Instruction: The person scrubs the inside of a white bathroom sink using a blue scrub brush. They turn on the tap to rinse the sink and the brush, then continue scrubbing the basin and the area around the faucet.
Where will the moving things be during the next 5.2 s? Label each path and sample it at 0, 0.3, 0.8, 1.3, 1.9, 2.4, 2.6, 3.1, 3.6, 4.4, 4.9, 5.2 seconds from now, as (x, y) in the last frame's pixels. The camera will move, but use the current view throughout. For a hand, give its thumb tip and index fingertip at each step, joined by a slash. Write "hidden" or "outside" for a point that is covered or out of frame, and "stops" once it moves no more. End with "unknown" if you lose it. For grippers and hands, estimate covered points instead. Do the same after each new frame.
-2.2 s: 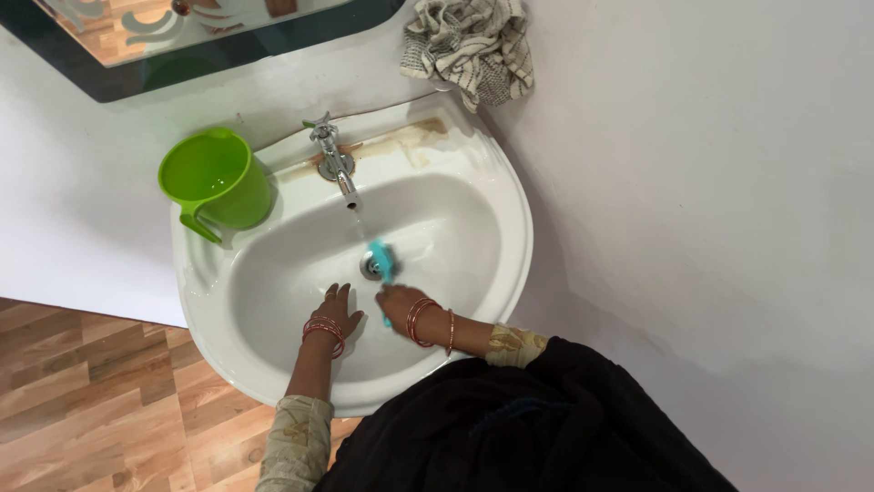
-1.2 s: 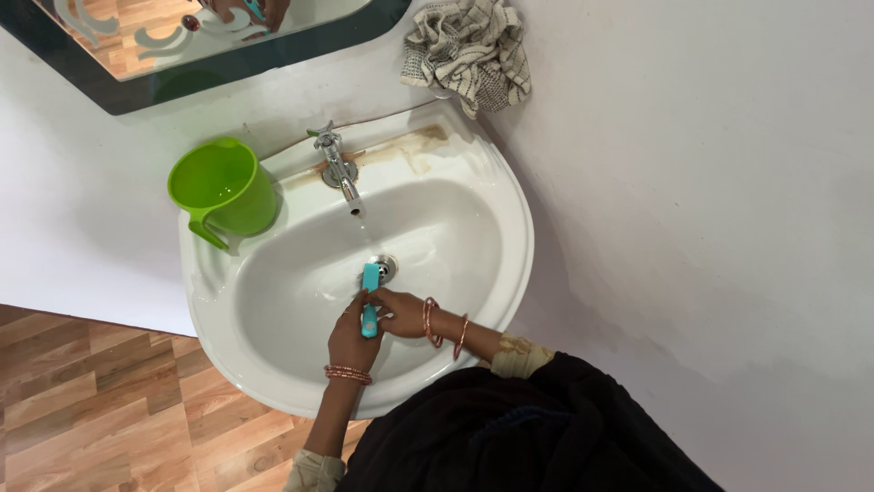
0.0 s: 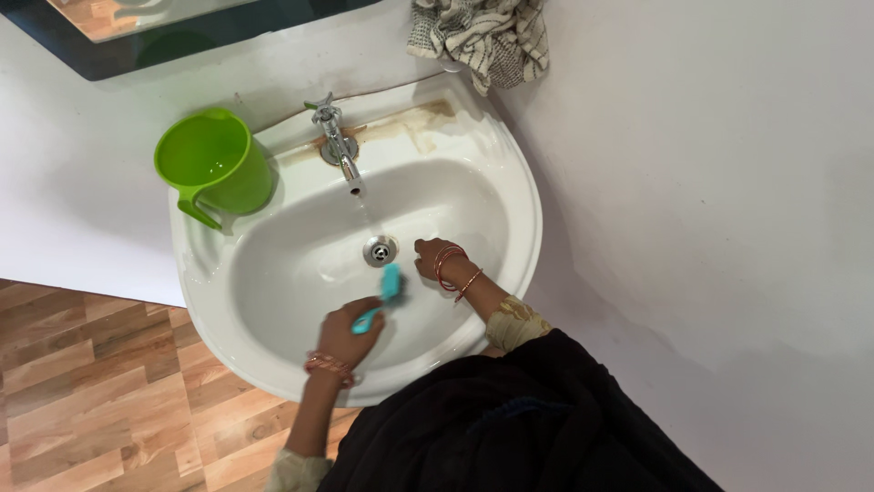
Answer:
blue scrub brush: (381, 303) (356, 301) (385, 281) (362, 266) (385, 266) (359, 259) (380, 271) (397, 268) (415, 245) (364, 247) (341, 295) (263, 287)
left hand: (382, 316)/(380, 302) (376, 314)/(369, 302) (391, 304)/(386, 287) (373, 290)/(371, 276) (387, 290)/(385, 273) (377, 285)/(372, 271) (389, 297)/(386, 282) (404, 312)/(402, 277) (286, 292)/(271, 268) (249, 298)/(244, 263) (251, 299)/(234, 265) (230, 302)/(201, 298)
right hand: (418, 262)/(422, 254) (418, 264)/(423, 256) (417, 256)/(421, 250) (417, 254)/(423, 245) (418, 251)/(423, 241) (419, 250)/(424, 241) (416, 251)/(422, 243) (405, 267)/(401, 271) (429, 267)/(429, 246) (368, 286)/(371, 261) (351, 307)/(347, 286) (317, 303)/(291, 282)

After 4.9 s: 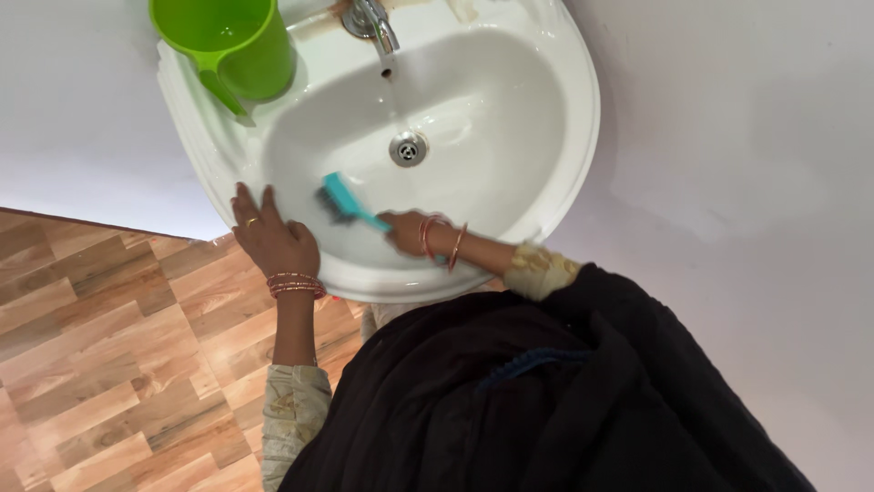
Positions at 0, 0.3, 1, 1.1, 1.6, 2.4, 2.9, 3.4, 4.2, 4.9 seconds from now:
blue scrub brush: (377, 223) (305, 210) (237, 157) (254, 191) (234, 162) (240, 169) (287, 153) (398, 209) (421, 167) (430, 161)
left hand: (288, 226)/(266, 189) (263, 232)/(228, 229) (249, 251)/(232, 238) (256, 253)/(234, 235) (274, 251)/(247, 229) (306, 235)/(266, 227) (322, 229)/(250, 235) (397, 218)/(395, 196) (405, 217)/(383, 191) (405, 219)/(383, 198)
right hand: (389, 235)/(381, 214) (366, 226)/(334, 204) (289, 157)/(250, 154) (299, 176)/(267, 175) (306, 173)/(279, 163) (275, 173)/(249, 157) (331, 165)/(304, 144) (403, 203)/(399, 211) (431, 195)/(419, 181) (438, 198)/(430, 187)

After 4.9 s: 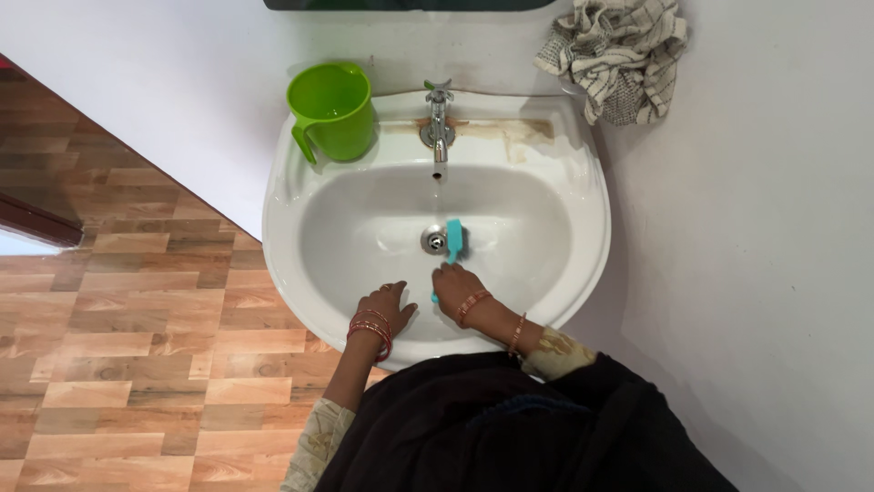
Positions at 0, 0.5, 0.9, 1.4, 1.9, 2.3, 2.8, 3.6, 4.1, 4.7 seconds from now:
blue scrub brush: (449, 261) (424, 283) (436, 304) (460, 307) (460, 284) (468, 289) (476, 315) (463, 305) (452, 288) (464, 275)
left hand: (413, 305)/(401, 281) (413, 309)/(399, 286) (416, 314)/(400, 290) (421, 315)/(407, 294) (421, 317)/(406, 295) (421, 317)/(408, 292) (421, 318)/(408, 295) (425, 314)/(411, 298) (428, 339)/(418, 306) (414, 306)/(401, 269)
right hand: (447, 295)/(443, 283) (434, 315)/(422, 300) (452, 333)/(437, 317) (487, 329)/(461, 311) (474, 308)/(455, 290) (493, 308)/(465, 295) (506, 333)/(479, 323) (501, 328)/(467, 310) (466, 320)/(450, 299) (473, 309)/(461, 290)

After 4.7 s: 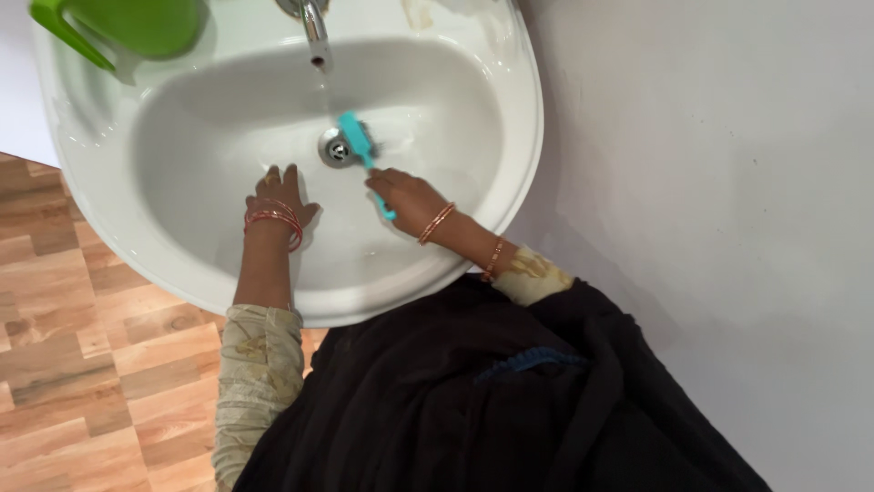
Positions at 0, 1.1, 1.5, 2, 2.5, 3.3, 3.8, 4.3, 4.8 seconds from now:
blue scrub brush: (369, 164) (384, 167) (394, 174) (346, 188) (309, 176) (296, 192) (341, 187) (384, 166) (294, 176)
left hand: (316, 209)/(288, 166) (321, 219)/(288, 175) (320, 216)/(286, 170) (329, 199)/(291, 157) (259, 182)/(242, 140) (287, 181)/(277, 148) (288, 183)/(280, 149) (296, 184)/(288, 151) outside
right hand: (387, 203)/(368, 183) (401, 207)/(383, 189) (408, 216)/(389, 195) (367, 224)/(342, 205) (329, 217)/(307, 196) (339, 241)/(308, 217) (372, 231)/(342, 200) (386, 206)/(373, 189) (339, 219)/(308, 195)

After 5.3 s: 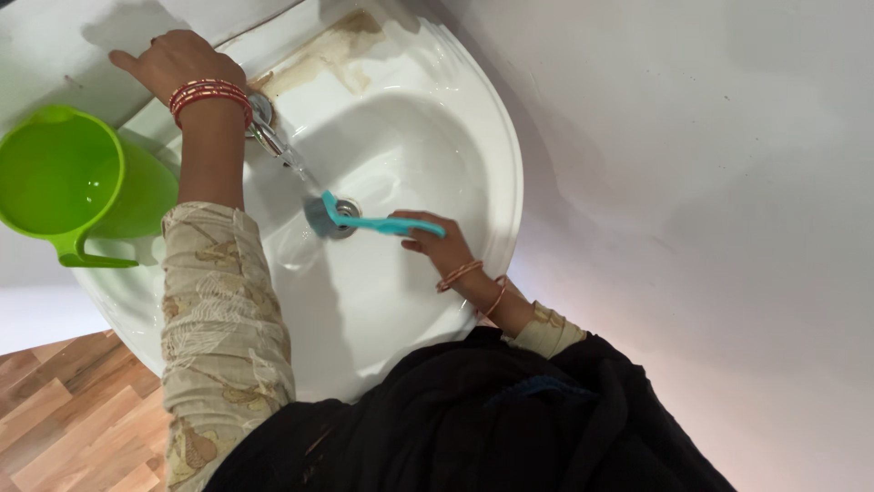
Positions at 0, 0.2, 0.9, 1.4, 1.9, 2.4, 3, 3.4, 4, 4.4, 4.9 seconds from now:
blue scrub brush: (378, 224) (389, 200) (384, 223) (388, 244) (411, 235) (415, 238) (399, 225) (407, 214) (426, 300) (400, 224) (372, 246)
chrome cross-shaped tap handle: (221, 70) (216, 62) (310, 46) stops
left hand: (204, 60)/(191, 72) (199, 44)/(191, 65) (299, 153)/(310, 164) (312, 198)/(312, 185) (359, 267)/(344, 244) (356, 277)/(335, 248) (343, 275)/(319, 246) (342, 275)/(320, 246) (333, 259)/(316, 234) (328, 264)/(310, 239) (344, 268)/(326, 241)
right hand: (407, 227)/(394, 212) (434, 208)/(422, 201) (419, 225)/(406, 218) (409, 254)/(397, 239) (425, 274)/(409, 256) (422, 278)/(412, 262) (401, 267)/(392, 248) (405, 256)/(398, 236) (454, 339)/(425, 316) (422, 268)/(397, 240) (410, 282)/(379, 266)

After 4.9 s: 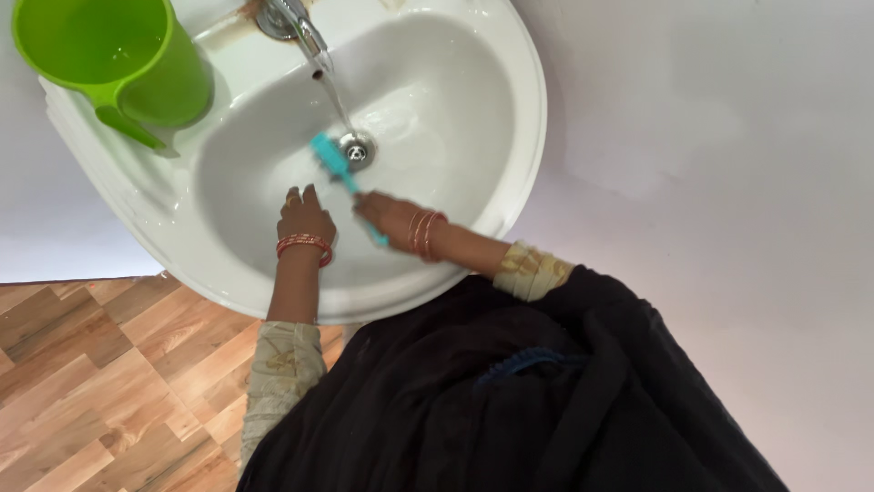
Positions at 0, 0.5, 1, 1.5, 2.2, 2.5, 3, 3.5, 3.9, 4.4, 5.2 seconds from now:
blue scrub brush: (351, 187) (400, 190) (424, 228) (453, 189) (402, 174) (400, 198) (435, 162) (388, 197) (381, 202) (394, 186) (402, 191)
left hand: (325, 215)/(307, 188) (327, 221)/(312, 194) (314, 204)/(292, 188) (348, 235)/(330, 218) (351, 236)/(332, 220) (352, 235)/(333, 220) (354, 236)/(334, 221) (353, 236)/(333, 221) (353, 235)/(333, 219) (355, 235)/(336, 224) (358, 235)/(341, 229)
right hand: (389, 225)/(359, 208) (424, 227)/(403, 211) (449, 262)/(427, 246) (466, 226)/(451, 210) (403, 216)/(400, 207) (411, 236)/(404, 225) (424, 214)/(423, 192) (406, 238)/(392, 221) (403, 242)/(386, 226) (402, 228)/(391, 216) (409, 232)/(405, 223)

